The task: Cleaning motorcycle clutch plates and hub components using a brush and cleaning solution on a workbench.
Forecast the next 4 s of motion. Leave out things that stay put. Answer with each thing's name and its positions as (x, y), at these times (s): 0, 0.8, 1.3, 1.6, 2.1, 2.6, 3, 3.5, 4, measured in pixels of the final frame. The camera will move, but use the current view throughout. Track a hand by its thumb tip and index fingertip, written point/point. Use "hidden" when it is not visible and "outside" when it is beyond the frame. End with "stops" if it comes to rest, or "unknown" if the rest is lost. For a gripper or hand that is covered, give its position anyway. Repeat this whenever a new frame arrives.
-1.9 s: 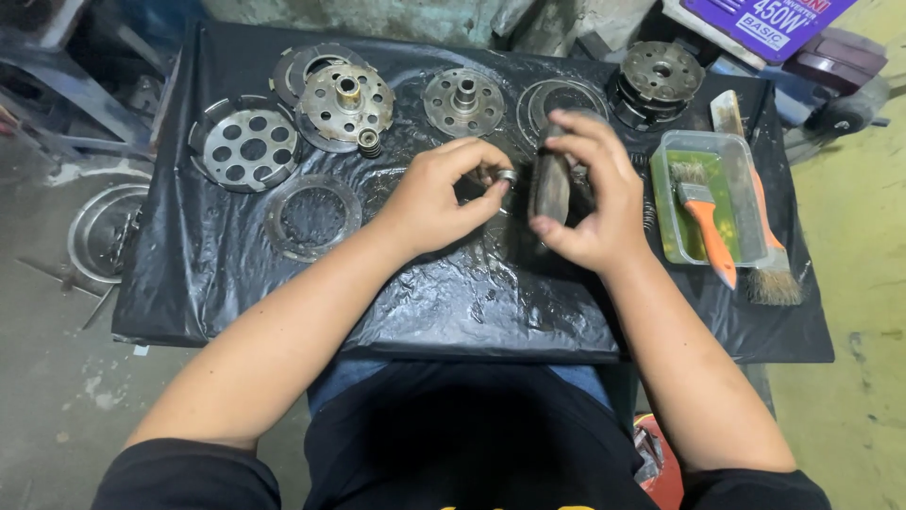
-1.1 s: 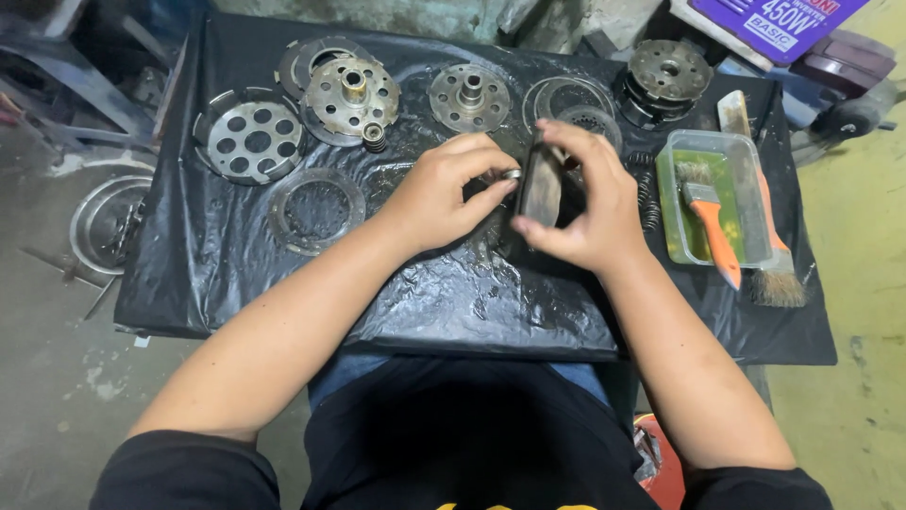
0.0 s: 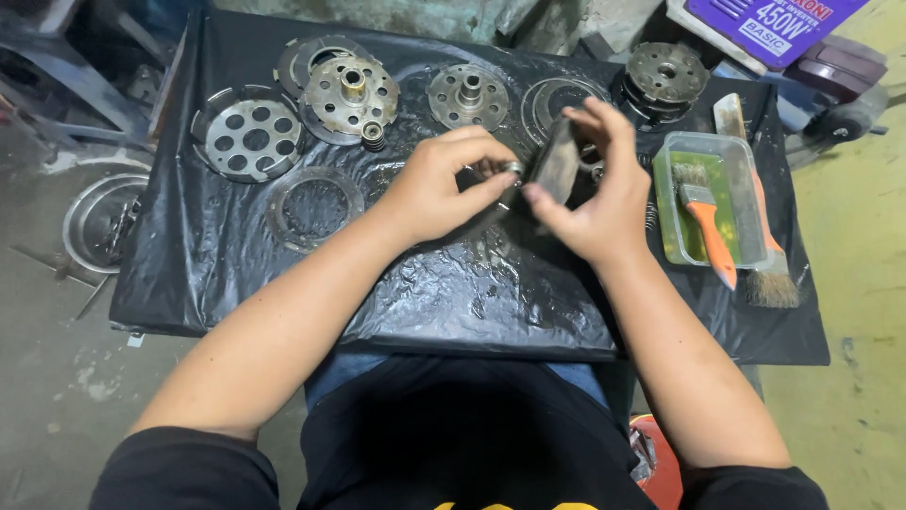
wooden-backed wire brush: (555, 166) (566, 164) (539, 193) (536, 200) (538, 195) (544, 185) (550, 181) (542, 201) (548, 176)
small shiny metal nut: (511, 167) (495, 152) (507, 168) (508, 168) (509, 167) (515, 177) (522, 185) (516, 175) (520, 171)
left hand: (509, 177)/(517, 162) (494, 165)/(497, 139) (506, 178)/(512, 155) (507, 181)/(513, 152) (507, 180)/(514, 159) (511, 186)/(520, 167) (518, 191)/(527, 177) (511, 178)/(523, 164) (515, 178)/(527, 159)
right hand: (526, 190)/(592, 103) (540, 194)/(603, 104) (503, 231)/(544, 141) (504, 238)/(536, 150) (505, 233)/(539, 145) (512, 212)/(551, 136) (522, 216)/(550, 149) (508, 245)/(533, 170) (521, 206)/(552, 141)

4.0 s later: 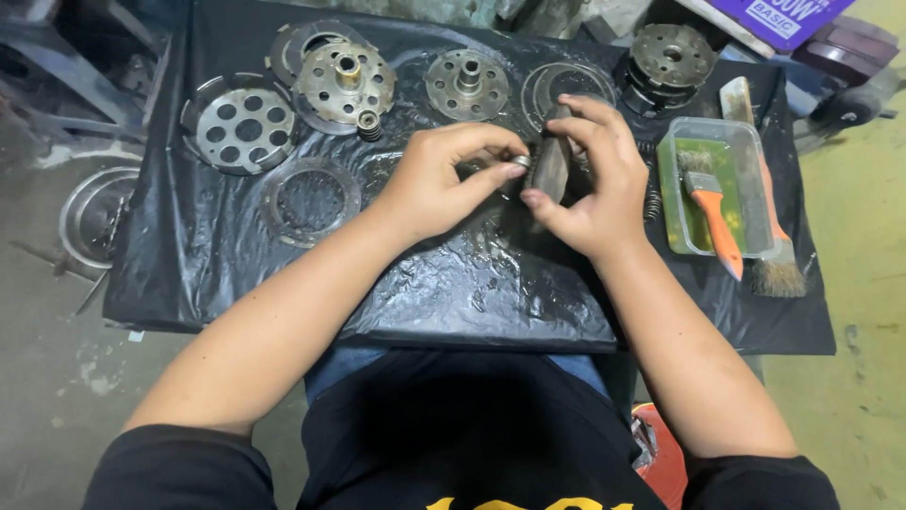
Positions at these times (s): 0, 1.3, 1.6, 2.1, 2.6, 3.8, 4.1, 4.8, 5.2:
wooden-backed wire brush: (549, 164) (537, 168) (536, 175) (532, 179) (530, 185) (540, 181) (538, 177) (528, 176) (531, 181)
small shiny metal nut: (521, 160) (510, 149) (510, 153) (510, 155) (510, 156) (514, 161) (512, 153) (505, 146) (507, 144)
left hand: (515, 168)/(528, 147) (509, 161)/(515, 143) (510, 165)/(518, 146) (503, 162)/(517, 143) (504, 163)/(515, 142) (510, 170)/(522, 146) (509, 164)/(519, 135) (503, 153)/(511, 132) (500, 147)/(510, 128)
right hand: (522, 196)/(554, 128) (502, 208)/(535, 134) (502, 219)/(536, 140) (496, 216)/(533, 145) (498, 220)/(529, 153) (507, 230)/(541, 154) (503, 237)/(549, 166) (503, 224)/(540, 166) (505, 226)/(537, 168)

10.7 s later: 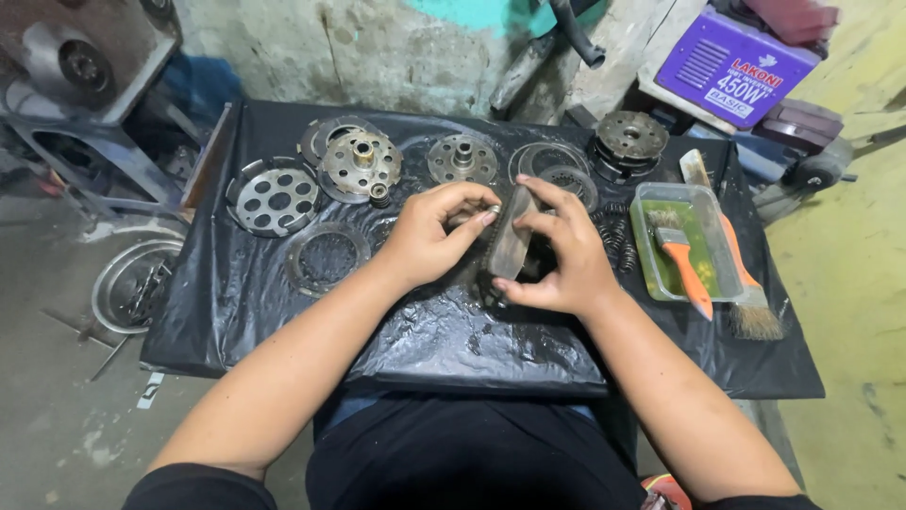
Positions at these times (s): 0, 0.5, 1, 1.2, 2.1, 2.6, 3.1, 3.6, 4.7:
wooden-backed wire brush: (510, 237) (515, 228) (514, 233) (519, 220) (525, 219) (507, 242) (507, 230) (521, 216) (512, 228)
right hand: (491, 280)/(517, 225) (495, 268)/(523, 215) (493, 276)/(520, 220) (496, 262)/(528, 210) (500, 260)/(538, 199) (490, 287)/(517, 221) (489, 271)/(517, 210) (497, 254)/(534, 197) (491, 272)/(522, 200)

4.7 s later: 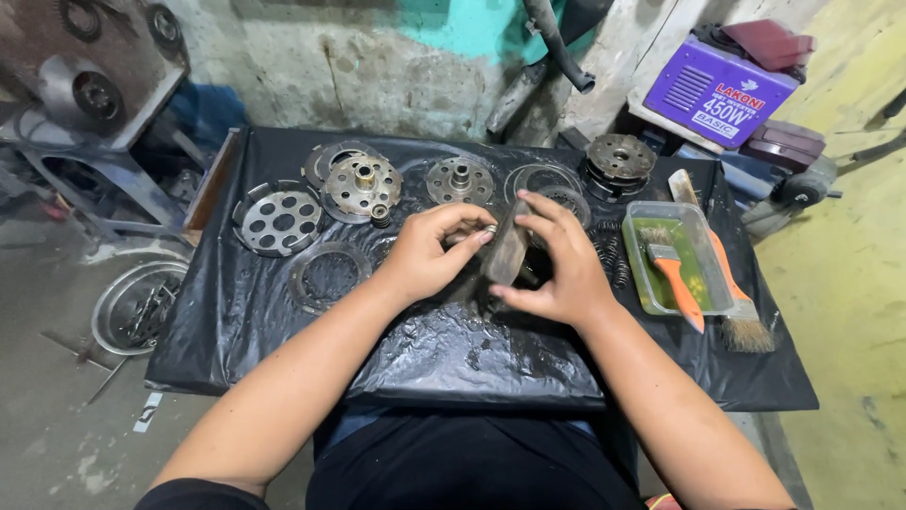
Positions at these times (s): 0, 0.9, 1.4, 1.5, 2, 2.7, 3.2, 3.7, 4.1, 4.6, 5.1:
right hand: (488, 288)/(516, 220) (493, 279)/(523, 216) (488, 298)/(508, 232) (494, 278)/(522, 216) (497, 275)/(525, 214) (493, 288)/(519, 219) (497, 284)/(526, 213) (490, 303)/(515, 229) (492, 297)/(512, 226) (489, 306)/(504, 234) (494, 289)/(516, 217)

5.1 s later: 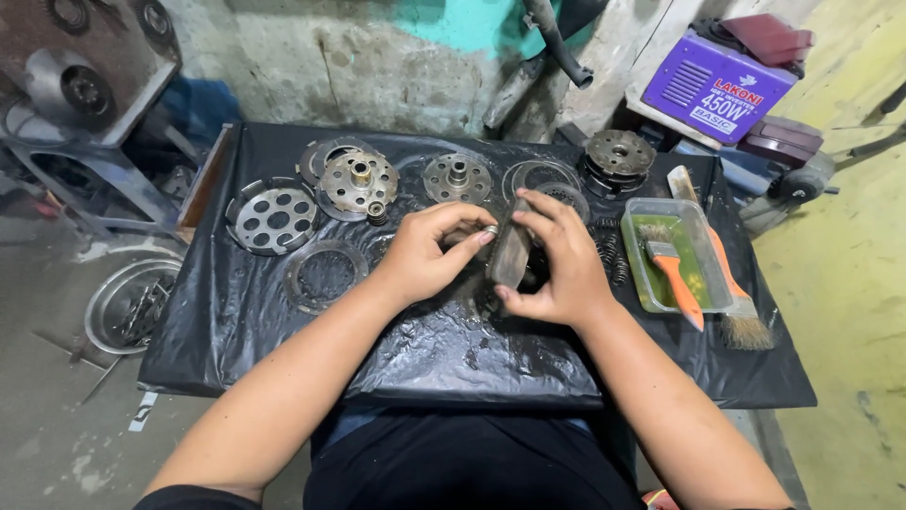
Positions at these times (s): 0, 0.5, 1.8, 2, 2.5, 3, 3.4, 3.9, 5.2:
wooden-backed wire brush: (510, 248) (518, 240) (514, 238) (521, 236) (503, 258) (510, 247) (515, 244) (534, 223) (499, 248)
right hand: (492, 288)/(515, 215) (500, 279)/(528, 206) (495, 276)/(525, 217) (502, 272)/(533, 217) (491, 305)/(510, 239) (492, 284)/(513, 224) (497, 279)/(520, 221) (522, 254)/(546, 203) (482, 287)/(506, 228)

